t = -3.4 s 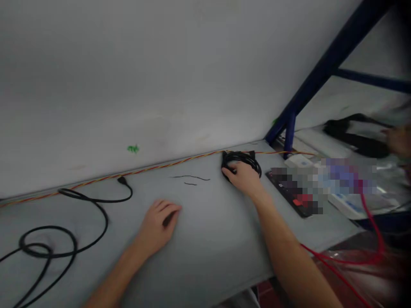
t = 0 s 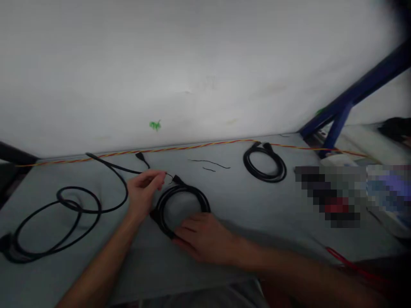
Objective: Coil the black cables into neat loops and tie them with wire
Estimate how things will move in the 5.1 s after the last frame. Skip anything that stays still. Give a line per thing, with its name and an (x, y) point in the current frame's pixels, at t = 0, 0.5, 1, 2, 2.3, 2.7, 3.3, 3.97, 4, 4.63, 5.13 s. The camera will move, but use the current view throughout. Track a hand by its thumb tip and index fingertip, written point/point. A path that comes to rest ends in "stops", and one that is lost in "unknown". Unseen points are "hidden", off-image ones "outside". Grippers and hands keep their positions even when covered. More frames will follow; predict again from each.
black HDMI cable: (182, 211) (182, 216) (182, 216) (184, 215) (184, 216) (186, 220) (187, 225) (188, 229) (188, 229) (189, 231) (193, 231)
short black wire tie: (168, 175) (181, 183) (186, 203) (213, 170) stops
left hand: (164, 175)/(164, 175) (169, 192)/(171, 190) (174, 200)/(174, 201) (182, 190)/(183, 186) (185, 192)/(188, 186) (185, 193)/(188, 190) (181, 196)/(184, 197) (181, 197)/(182, 198) (181, 197)/(182, 198) (178, 195)/(182, 193) (175, 187)/(180, 181)
right hand: (174, 243)/(181, 240) (179, 227)/(172, 216) (196, 208)/(200, 213) (219, 170)/(221, 172) (210, 176)/(209, 175) (195, 198)/(191, 192) (192, 201)/(191, 197) (192, 203)/(191, 200) (192, 203)/(191, 201) (193, 205)/(192, 203) (196, 205)/(190, 198)

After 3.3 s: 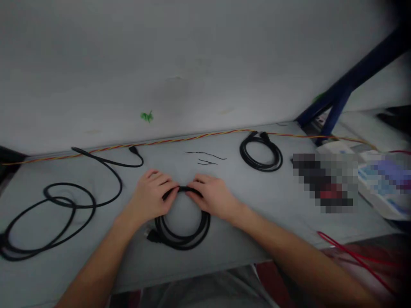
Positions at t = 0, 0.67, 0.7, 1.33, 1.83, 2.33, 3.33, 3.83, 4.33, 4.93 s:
black HDMI cable: (182, 217) (183, 221) (183, 221) (184, 223) (188, 222) (188, 222) (191, 210) (189, 216) stops
short black wire tie: hidden hidden hidden hidden hidden hidden (158, 166) (172, 180) (188, 198) (190, 187)
left hand: (176, 189)/(179, 190) (175, 190)/(177, 191) (176, 190)/(177, 191) (172, 188)/(177, 186) (169, 180)/(174, 174) (174, 197)/(174, 198) (159, 170)/(157, 172) (179, 190)/(177, 193) (184, 201)/(186, 204) (183, 191)/(190, 186)
right hand: (188, 194)/(187, 190) (188, 196)/(187, 193) (188, 196)/(187, 193) (188, 198)/(187, 195) (190, 197)/(184, 191) (192, 194)/(186, 189) (195, 184)/(193, 181) (190, 188)/(187, 188) (188, 191)/(190, 199) (191, 190)/(193, 195)

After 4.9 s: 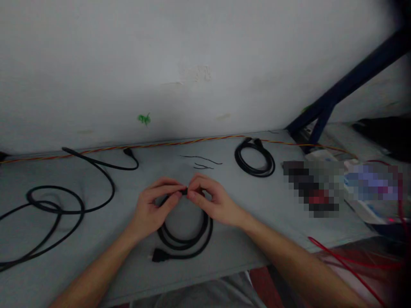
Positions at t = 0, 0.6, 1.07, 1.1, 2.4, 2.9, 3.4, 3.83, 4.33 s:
black HDMI cable: (185, 222) (185, 222) (185, 222) (185, 222) (183, 226) (186, 224) (191, 214) (184, 228) (182, 224)
short black wire tie: (187, 192) (188, 210) (190, 203) (190, 202) (205, 169) stops
left hand: (180, 195)/(187, 190) (182, 213)/(178, 219) (183, 203)/(180, 209) (183, 202)/(179, 208) (180, 190)/(180, 183) (181, 189)/(181, 181) (177, 189)/(178, 180) (171, 187)/(173, 181) (175, 279)/(183, 266)
right hand: (189, 195)/(190, 200) (193, 213)/(203, 213) (200, 207)/(203, 208) (199, 206)/(202, 208) unknown

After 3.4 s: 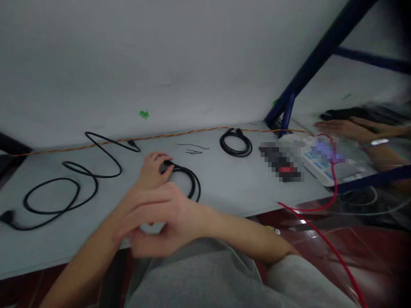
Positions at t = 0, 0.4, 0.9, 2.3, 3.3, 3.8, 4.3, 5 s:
black HDMI cable: (182, 181) (176, 189) (176, 190) (146, 169) (101, 194) (115, 203) (108, 194) (108, 194)
left hand: (171, 166)/(172, 160) (166, 162)/(167, 159) (170, 227)/(176, 217) unknown
right hand: (130, 249)/(113, 245) (175, 160)/(176, 161) (172, 166)/(175, 167) (265, 97)/(266, 88) (134, 142)/(137, 146) (140, 150)/(142, 148) (126, 134)/(132, 140) (229, 129)/(231, 127)

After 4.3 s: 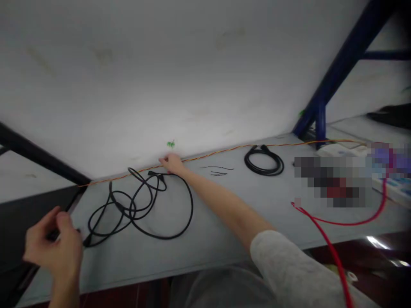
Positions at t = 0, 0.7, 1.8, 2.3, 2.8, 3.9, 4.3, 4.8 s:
black HDMI cable: (264, 161) (261, 157) (244, 165) (229, 187) (232, 189) stops
left hand: (73, 220)/(64, 208) (234, 203)/(238, 202) (223, 184)/(218, 177) (222, 181)/(220, 182) (225, 182)/(222, 184) (223, 185)/(221, 189) stops
right hand: (159, 161)/(164, 165) (255, 146)/(257, 144) (250, 154)/(249, 153) (232, 176)/(229, 169) (235, 178)/(232, 173) (234, 177)/(230, 176) (232, 181)/(233, 179) (239, 173)/(237, 178)

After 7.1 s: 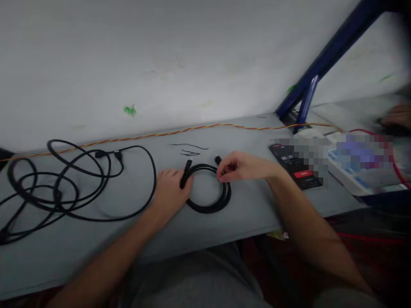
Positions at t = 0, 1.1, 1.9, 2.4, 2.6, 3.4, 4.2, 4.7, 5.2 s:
short black wire tie: hidden hidden (194, 174) (203, 188) (195, 154) (204, 135) stops
left hand: (191, 177)/(188, 178) (191, 177)/(189, 172) (191, 175)/(190, 185) (194, 190)/(190, 199) (188, 158)/(183, 161) (184, 176)/(185, 177) (180, 175)/(179, 177) (180, 174)/(177, 169) (183, 170)/(181, 170)
right hand: (220, 182)/(219, 182) (202, 180)/(199, 183) (208, 172)/(201, 163) (210, 187)/(205, 175) (202, 155)/(200, 146) (193, 177)/(192, 175) (196, 180)/(196, 180) stops

